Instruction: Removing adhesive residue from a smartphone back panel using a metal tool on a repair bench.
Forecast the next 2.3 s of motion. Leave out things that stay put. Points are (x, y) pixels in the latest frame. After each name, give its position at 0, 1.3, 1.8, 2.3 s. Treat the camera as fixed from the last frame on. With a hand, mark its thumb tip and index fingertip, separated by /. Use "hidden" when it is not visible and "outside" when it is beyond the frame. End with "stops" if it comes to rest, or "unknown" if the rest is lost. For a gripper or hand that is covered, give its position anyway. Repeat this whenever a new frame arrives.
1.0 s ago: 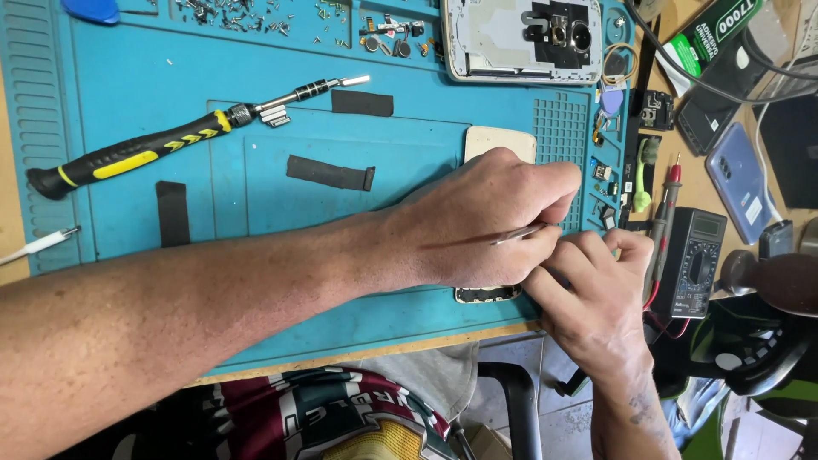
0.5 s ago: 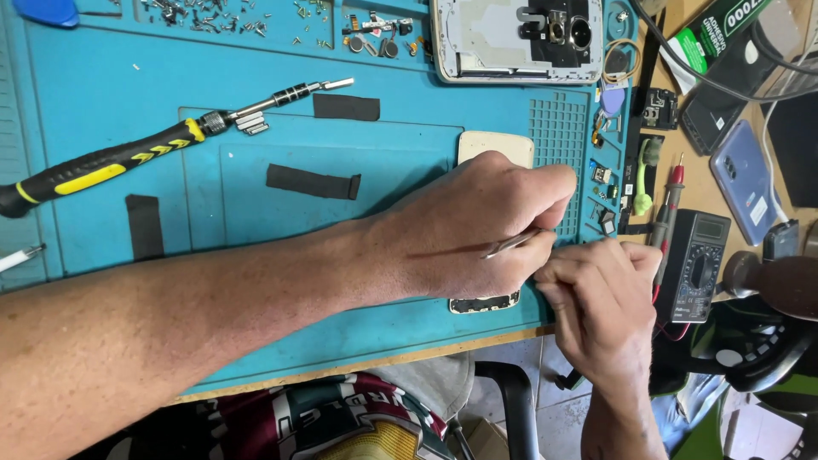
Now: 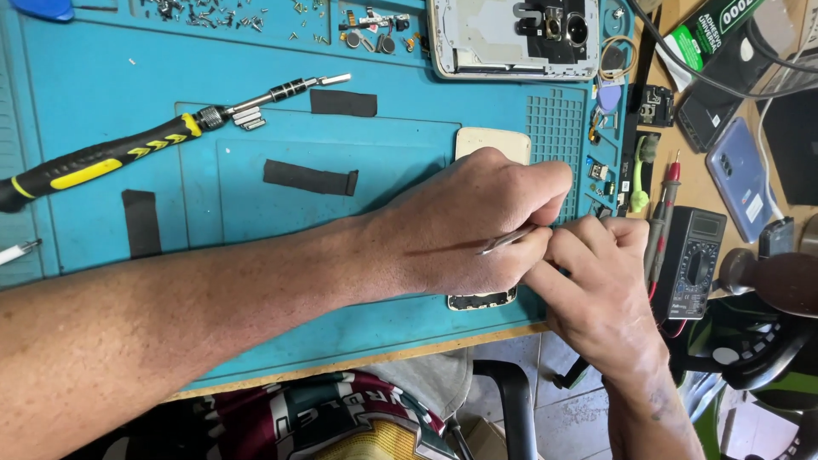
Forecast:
thin metal scraping tool: (509, 239) (487, 318) (508, 319) (522, 309)
left hand: (511, 225)/(517, 226) (525, 264)/(528, 281) (558, 266)/(539, 283) (561, 268)/(547, 283)
right hand: (555, 251)/(533, 269) (555, 250)/(539, 241) stops

